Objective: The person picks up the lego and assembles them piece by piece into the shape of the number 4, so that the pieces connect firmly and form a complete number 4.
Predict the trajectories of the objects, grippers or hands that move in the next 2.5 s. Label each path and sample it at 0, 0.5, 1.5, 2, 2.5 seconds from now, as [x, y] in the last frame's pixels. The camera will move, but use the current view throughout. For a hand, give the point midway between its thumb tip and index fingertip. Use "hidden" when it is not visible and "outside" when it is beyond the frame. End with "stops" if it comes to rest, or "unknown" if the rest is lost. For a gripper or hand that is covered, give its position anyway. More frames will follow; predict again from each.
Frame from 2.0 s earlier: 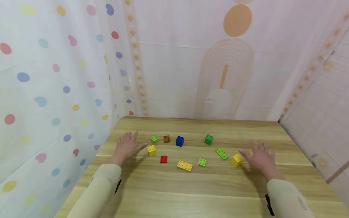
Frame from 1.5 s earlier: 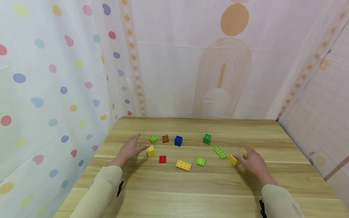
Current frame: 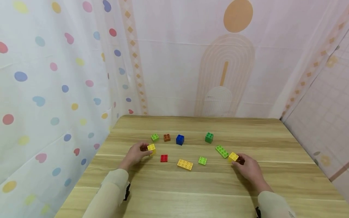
yellow square brick: [233, 158] [227, 158] [216, 159] [214, 160] [214, 160]
yellow square brick: [152, 149] [153, 148] [170, 143] [184, 145] [199, 147]
left hand: [144, 148] [145, 147] [162, 143] [175, 144] [190, 146]
right hand: [226, 159] [219, 158] [209, 159] [206, 158] [206, 158]

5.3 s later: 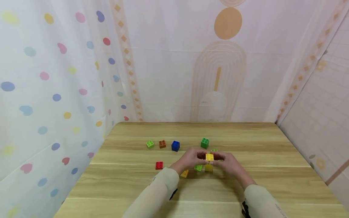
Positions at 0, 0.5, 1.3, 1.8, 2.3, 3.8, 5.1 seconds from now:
long yellow flat brick: [184, 174] [184, 174] [184, 174] [181, 172] [180, 172] [189, 151] [205, 155]
left hand: [202, 159] [192, 154] [172, 163] [171, 167] [172, 170] [180, 152] [197, 156]

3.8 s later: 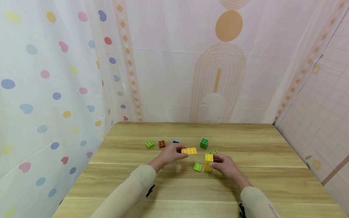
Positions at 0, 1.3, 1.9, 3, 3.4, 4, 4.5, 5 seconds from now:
long yellow flat brick: [189, 151] [205, 155] stops
left hand: [180, 152] [196, 156] stops

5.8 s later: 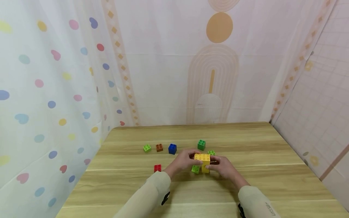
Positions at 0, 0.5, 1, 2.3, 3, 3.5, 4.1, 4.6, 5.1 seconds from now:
long lime green flat brick: [212, 153] [212, 153] [212, 153] [214, 155] [215, 155] [217, 147] [206, 146] [203, 148] [197, 153]
right hand: [197, 161] [197, 161] [199, 162] [207, 157] [209, 158] [211, 150] [203, 148] [198, 149] [192, 153]

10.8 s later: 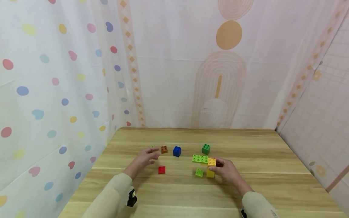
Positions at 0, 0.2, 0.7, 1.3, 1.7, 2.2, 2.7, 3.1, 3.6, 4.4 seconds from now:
small red flat brick: [161, 170] [161, 170] [161, 170] [161, 170] [162, 169] [162, 168] [167, 162] [175, 161] [187, 162] [196, 164]
left hand: [152, 150] [149, 154] [149, 164] [153, 167] [154, 169] [154, 168] [160, 163] [167, 161] [178, 162] [187, 161]

